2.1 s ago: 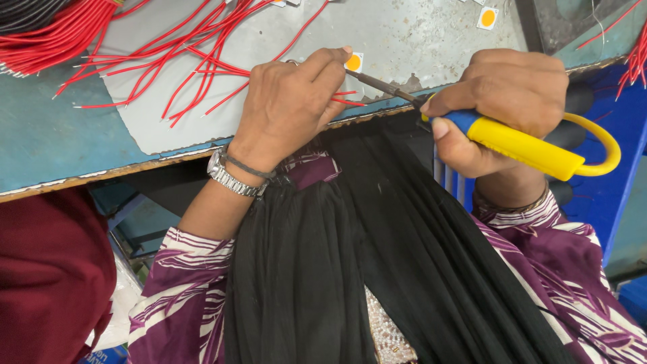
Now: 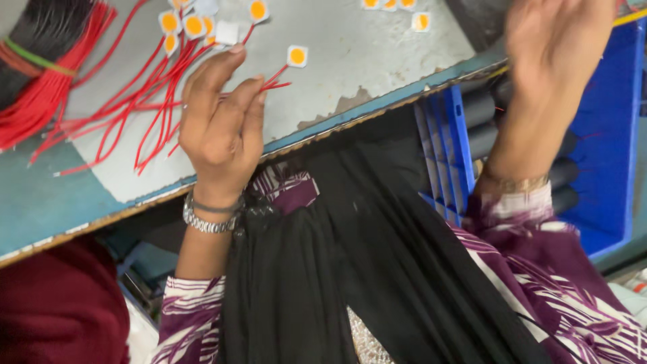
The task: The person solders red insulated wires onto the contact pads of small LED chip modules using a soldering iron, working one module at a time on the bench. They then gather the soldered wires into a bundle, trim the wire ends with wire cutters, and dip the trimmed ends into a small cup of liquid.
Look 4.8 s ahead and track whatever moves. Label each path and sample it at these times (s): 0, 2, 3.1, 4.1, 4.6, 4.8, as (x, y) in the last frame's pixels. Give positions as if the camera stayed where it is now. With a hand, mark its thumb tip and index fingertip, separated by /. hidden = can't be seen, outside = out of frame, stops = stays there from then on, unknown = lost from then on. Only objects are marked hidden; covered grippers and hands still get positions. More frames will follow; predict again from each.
single red wire: (271, 85) (266, 68) (291, 85) hidden hidden hidden
single red wire: (277, 87) (273, 65) (293, 110) (281, 103) (286, 106) (288, 104)
left hand: (260, 91)/(256, 78) (258, 83)/(255, 71) (287, 97)/(278, 92) (284, 99)/(277, 91) (290, 96)/(282, 93) (289, 94)/(282, 87)
right hand: (574, 3)/outside (341, 20)/(320, 3) (317, 81)/(314, 70) outside unknown

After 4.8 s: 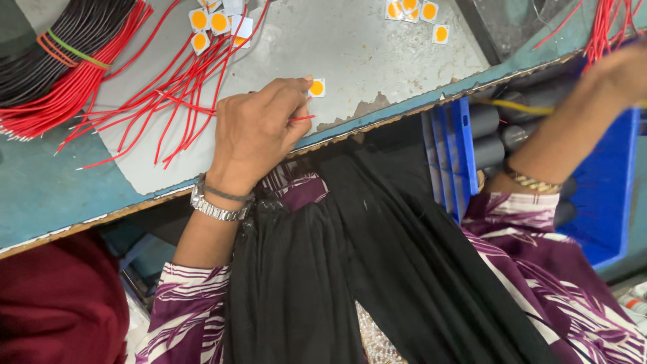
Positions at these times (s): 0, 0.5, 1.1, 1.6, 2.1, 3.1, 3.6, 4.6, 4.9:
yellow and blue soldering iron: hidden (534, 88) (439, 111) (446, 110) (434, 115) (431, 111) (444, 99) (449, 93) (438, 92)
white LED module with yellow centre: (316, 88) (321, 87) (321, 85) (320, 84) (321, 84) (319, 79) (317, 76) stops
single red wire: (301, 118) (308, 116) (309, 116) (310, 115) (313, 114) (312, 110) (311, 108) stops
left hand: (303, 109)/(297, 103) (303, 109)/(306, 93) (307, 113)/(304, 96) (306, 110)/(306, 93) (310, 113)/(305, 96) (309, 109)/(302, 94) (310, 109)/(301, 92) (309, 107)/(301, 83) (310, 104)/(302, 81)

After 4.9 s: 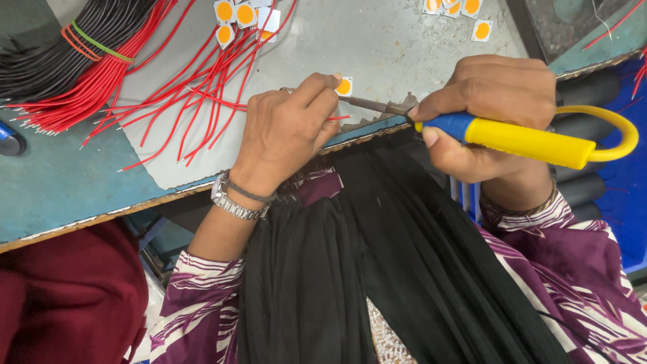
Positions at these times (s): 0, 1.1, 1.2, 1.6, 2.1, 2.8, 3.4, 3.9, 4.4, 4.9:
yellow and blue soldering iron: (465, 127) (460, 124) (460, 124) (491, 121) (548, 114) (424, 43) (387, 42) (376, 59) (519, 112) (485, 117)
white LED module with yellow centre: (344, 87) (341, 84) (341, 84) (340, 86) (335, 81) (310, 15) (310, 15) (310, 15) hidden hidden
white LED module with yellow centre: hidden hidden hidden hidden hidden (370, 58) (353, 67) (344, 82) (344, 80) (346, 78)
single red wire: (338, 118) (336, 116) (336, 116) (335, 117) (326, 113) (319, 77) (327, 95) hidden hidden hidden
left hand: (335, 119)/(329, 98) (331, 116)/(325, 96) (331, 116)/(326, 93) (330, 118)/(327, 94) (319, 106)/(311, 98) (313, 89)/(309, 78) (321, 101)/(315, 99) (328, 102)/(324, 93) (327, 98)/(325, 89) (331, 99)/(335, 80)
right hand: (424, 124)/(427, 109) (417, 121)/(420, 105) (415, 119)/(419, 104) (443, 118)/(451, 98) (503, 125)/(525, 77) (395, 61)/(409, 43) (363, 79)/(371, 50) (354, 87)/(360, 66) (504, 118)/(511, 76) (459, 117)/(469, 92)

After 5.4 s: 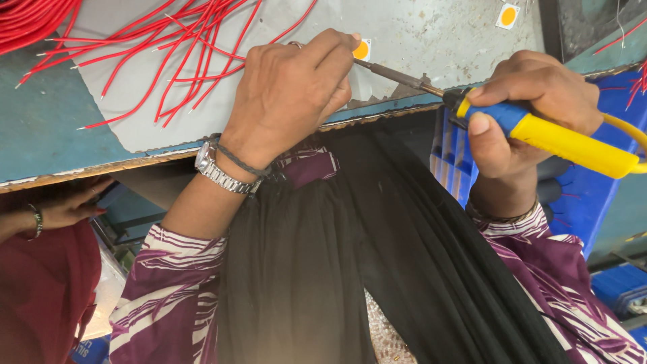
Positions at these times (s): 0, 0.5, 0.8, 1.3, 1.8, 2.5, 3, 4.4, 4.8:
yellow and blue soldering iron: (505, 119) (501, 122) (515, 119) (504, 115) (495, 120) (499, 118) (493, 118) (509, 118) (519, 115)
left hand: (341, 74)/(347, 48) (334, 70)/(346, 47) (341, 70)/(349, 44) (341, 72)/(347, 48) (342, 73)/(345, 54) (341, 71)/(349, 52) (340, 74)/(346, 53) (340, 72)/(341, 59) (341, 75)/(338, 64)
right hand: (471, 112)/(484, 89) (461, 111)/(473, 92) (474, 114)/(485, 87) (466, 113)/(476, 86) (456, 119)/(466, 96) (457, 117)/(468, 96) (454, 114)/(464, 92) (467, 112)/(474, 91) (476, 106)/(487, 88)

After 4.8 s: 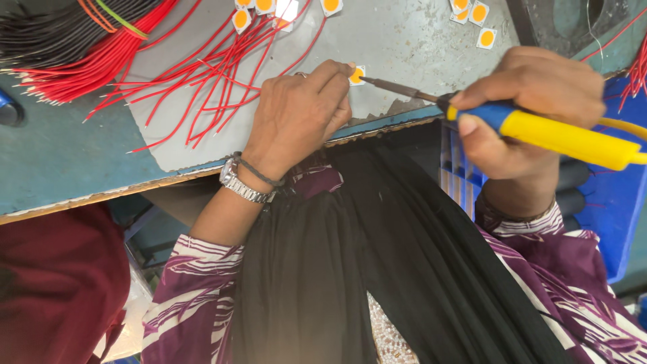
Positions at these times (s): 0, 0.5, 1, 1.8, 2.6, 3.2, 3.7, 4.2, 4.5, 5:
yellow and blue soldering iron: (499, 118) (558, 117) (586, 103) (608, 117) (595, 137) (622, 151) (613, 148) (602, 135) outside outside
white LED module with yellow centre: (331, 4) (331, 4) (331, 4) (331, 4) (350, 29) (380, 11) outside hidden hidden hidden
white LED module with yellow centre: (356, 75) (312, 61) (262, 45) hidden hidden hidden hidden hidden hidden hidden
bunch of red wires with LED modules attached: (217, 71) (218, 69) (264, 65) (251, 53) (280, 74) (291, 30) (271, 4) outside outside outside
banded bundle of red and black wires: (99, 24) (99, 24) (99, 24) (99, 24) (99, 24) (99, 24) (99, 24) (99, 24) (99, 24) (171, 55)
left hand: (343, 94)/(339, 85) (298, 42)/outside (306, 100)/(223, 20) (267, 38)/(257, 32) (296, 94)/(269, 75) (267, 59)/(267, 40) (271, 17)/(257, 39) unknown
right hand: (459, 112)/(470, 97) (543, 112)/(555, 93) (576, 101)/(582, 82) (600, 115)/(607, 101) (591, 134)/(603, 116) (621, 147)/(623, 135) (616, 145)/(619, 130) (599, 139)/(606, 115) outside outside

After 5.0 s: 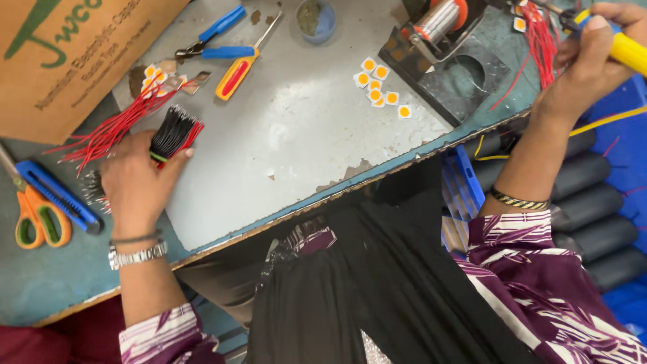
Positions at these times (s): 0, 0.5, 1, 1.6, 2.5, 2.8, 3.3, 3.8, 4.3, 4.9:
banded bundle of red and black wires: (157, 157) (209, 176) (202, 209) (219, 218) (211, 211) (209, 203) (214, 206) (210, 209) (217, 222) (128, 298)
small bunch of red wires: hidden hidden hidden hidden (217, 182) (215, 179) (218, 178) (218, 180) (237, 189) (432, 75)
left hand: (191, 155)/(158, 137) (231, 162)/(209, 154) (166, 200)/(200, 171) (230, 211)/(232, 189) (218, 203)/(217, 183) (207, 191)/(211, 175) (217, 192)/(212, 179) (217, 197)/(210, 189) (230, 210)/(220, 196) (178, 267)/(136, 254)
right hand: (608, 1)/outside (456, 81)/(454, 76) (217, 157)/(215, 151) (219, 198)/(222, 186) (218, 182)/(213, 177) (218, 173)/(215, 170) (217, 176)/(215, 173) (220, 175)/(211, 174) (239, 180)/(232, 186) (469, 1)/(440, 6)

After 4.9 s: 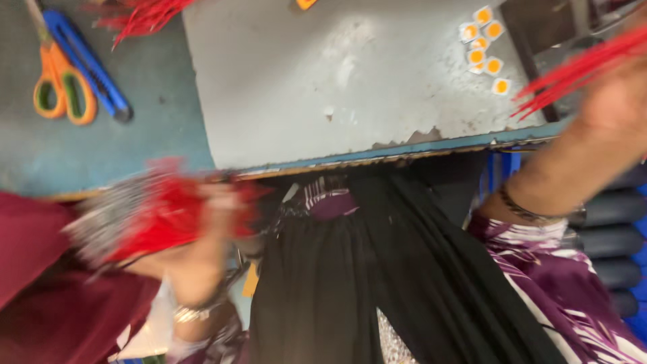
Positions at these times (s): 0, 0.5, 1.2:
banded bundle of red and black wires: (172, 214) (151, 96) (151, 96)
small bunch of red wires: (591, 69) (378, 106) (215, 101)
left hand: (221, 195)/(182, 170) (233, 106)/(210, 69) (222, 103)/(217, 108)
right hand: outside (418, 79)/(400, 76) (408, 83)/(438, 13)

